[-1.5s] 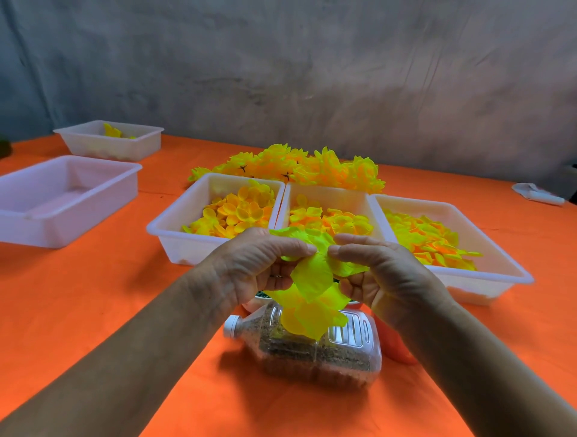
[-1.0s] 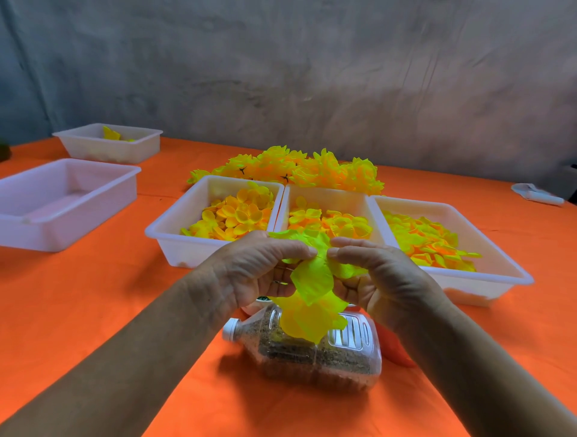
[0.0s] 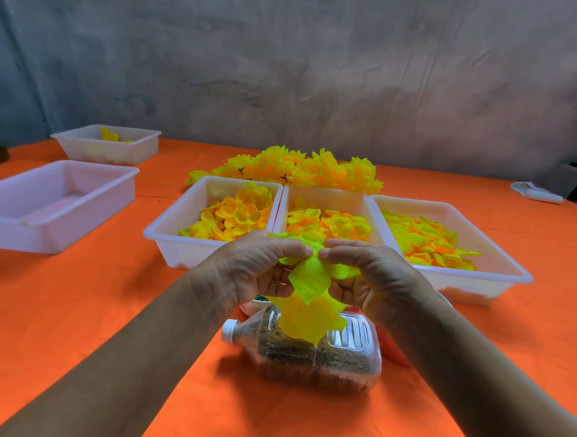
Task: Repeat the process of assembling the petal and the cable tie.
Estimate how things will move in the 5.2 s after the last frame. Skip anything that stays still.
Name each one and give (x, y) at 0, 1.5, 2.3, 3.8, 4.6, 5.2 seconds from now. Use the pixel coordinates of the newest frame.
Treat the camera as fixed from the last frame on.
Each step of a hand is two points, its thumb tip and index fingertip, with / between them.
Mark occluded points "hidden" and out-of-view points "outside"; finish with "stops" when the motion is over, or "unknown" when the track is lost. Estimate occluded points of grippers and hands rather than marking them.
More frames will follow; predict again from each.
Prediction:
yellow-green fabric petal layer: (315, 261) (313, 268) (315, 266) (313, 270) (314, 271) (308, 282)
left hand: (313, 255)/(315, 255) (313, 262)/(318, 258) (312, 263)/(315, 257) (310, 254)/(315, 254) (308, 262)/(311, 262) (307, 264)/(302, 250)
right hand: (312, 256)/(315, 243) (312, 268)/(313, 246) (323, 270)/(315, 249) (312, 264)/(313, 248) (319, 264)/(318, 254) (324, 277)/(322, 274)

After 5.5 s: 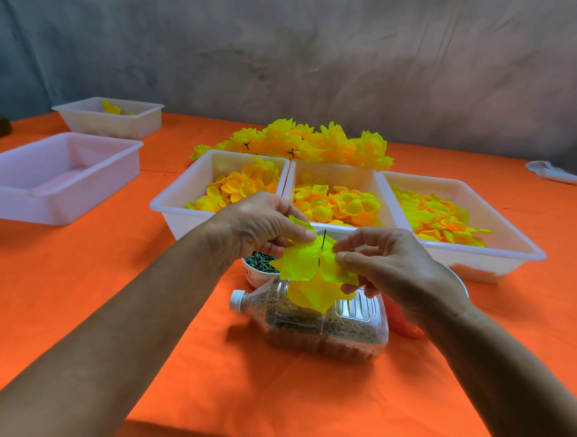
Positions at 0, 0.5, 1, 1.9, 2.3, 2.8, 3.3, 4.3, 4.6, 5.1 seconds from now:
yellow-green fabric petal layer: (316, 256) (316, 266) (314, 274) (330, 275) (336, 273) (332, 270) (335, 273) (332, 277) stops
yellow-green fabric petal layer: hidden hidden hidden hidden hidden hidden (438, 202) (361, 204) (352, 201) (334, 214)
left hand: (314, 240)/(309, 227) (314, 250)/(310, 236) (312, 264)/(309, 248) (338, 270)/(322, 267) (332, 269)/(322, 265) (332, 269)/(318, 266) (329, 271)/(318, 269) (331, 268)/(324, 259) (314, 221)/(317, 199) (336, 220)/(336, 211)
right hand: (333, 255)/(332, 253) (332, 263)/(330, 265) (325, 281)/(328, 280) (349, 277)/(348, 267) (437, 230)/(423, 224) (421, 223)/(410, 228) (446, 199)/(458, 197) (370, 204)/(366, 166) (356, 205)/(347, 181) (344, 216)/(328, 201)

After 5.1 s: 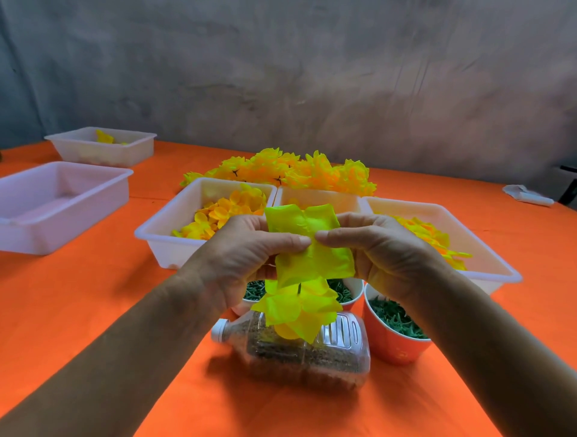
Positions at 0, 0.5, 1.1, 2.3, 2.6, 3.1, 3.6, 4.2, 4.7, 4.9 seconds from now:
yellow-green fabric petal layer: (309, 242) (306, 239) (303, 255) (302, 262) (302, 262) (302, 267) (303, 275) (301, 289) (299, 299) (299, 301)
left hand: (310, 249)/(312, 239) (306, 240)/(302, 235) (302, 252)/(300, 251) (301, 262)/(300, 261) (302, 266)/(301, 262) (302, 274)/(304, 267) (294, 263)/(288, 253) (291, 280)/(290, 269) (289, 295)/(276, 271) (289, 292)/(300, 276)
right hand: (317, 245)/(305, 229) (304, 241)/(306, 236) (301, 257)/(304, 256) (301, 258)/(301, 254) (300, 259)/(299, 255) (300, 266)/(297, 262) (303, 266)/(309, 255) (301, 283)/(304, 276) (296, 289)/(307, 270) (295, 289)/(306, 269)

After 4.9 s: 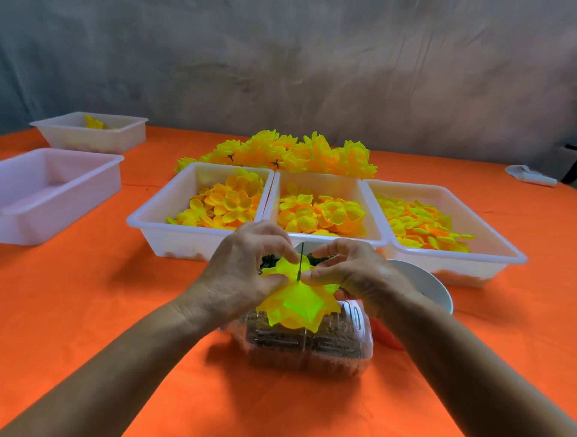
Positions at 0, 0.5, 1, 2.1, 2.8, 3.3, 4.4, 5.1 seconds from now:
yellow-green fabric petal layer: (298, 287) (306, 293) (307, 297) (309, 292) (307, 294) (307, 294) (299, 296) (299, 296)
green plastic star-shaped calyx: hidden hidden hidden hidden hidden (395, 264) (299, 245) (299, 246)
left hand: (289, 278)/(299, 261) (314, 282)/(309, 276) (314, 284)/(304, 281) (306, 278)/(301, 278) (306, 277)/(300, 279) (306, 277)/(303, 279) (307, 275)/(302, 271) (305, 273)/(301, 273)
right hand: (294, 275)/(306, 254) (343, 258)/(344, 254) (388, 299)/(382, 292) (384, 287)/(377, 291) (409, 290)/(389, 284) (397, 269)/(398, 278) (305, 242)/(303, 246) (307, 252)/(308, 256)

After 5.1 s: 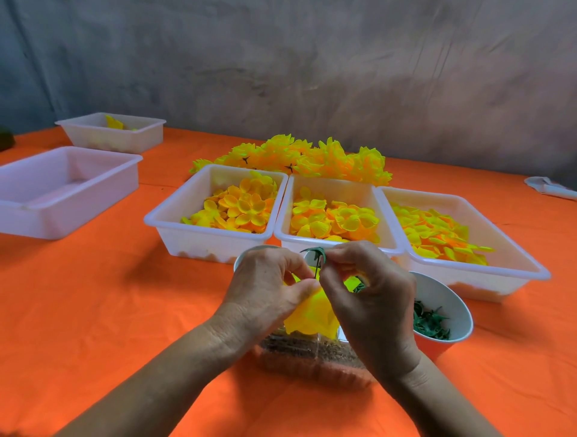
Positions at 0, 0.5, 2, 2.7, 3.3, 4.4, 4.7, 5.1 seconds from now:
green plastic star-shaped calyx: (316, 252) (317, 252) (315, 282) (315, 286) (310, 286) (315, 285) (315, 283) (313, 288)
left hand: (320, 279)/(316, 279) (324, 280)/(317, 278) (315, 273)/(316, 270) (311, 281)/(311, 279) (321, 267)/(317, 260) (323, 270)/(318, 269) (323, 270)/(319, 269) (314, 283)/(315, 274)
right hand: (324, 258)/(325, 263) (320, 256)/(319, 244) (309, 275)/(309, 270) (306, 283)/(313, 282) (305, 288)/(305, 281) (302, 278)/(310, 289) (299, 280)/(306, 288) (310, 290)/(312, 283)

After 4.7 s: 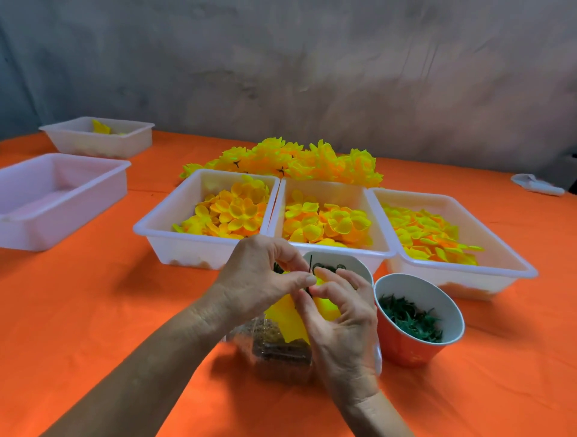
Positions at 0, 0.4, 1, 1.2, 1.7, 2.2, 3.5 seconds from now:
yellow fabric flower head: (292, 319) (292, 319) (292, 319) (292, 319) (292, 319) (292, 319) (367, 200)
left hand: (316, 278)/(311, 277) (307, 291)/(308, 281) (305, 280)/(308, 277) (321, 272)/(317, 271) (321, 269)/(316, 271) (322, 263)/(311, 268) (342, 198)/(325, 192)
right hand: (292, 288)/(300, 296) (304, 297)/(305, 291) (302, 293)/(306, 287) (295, 290)/(305, 294) (296, 292)/(304, 299) (298, 294)/(300, 289) (358, 217)/(353, 206)

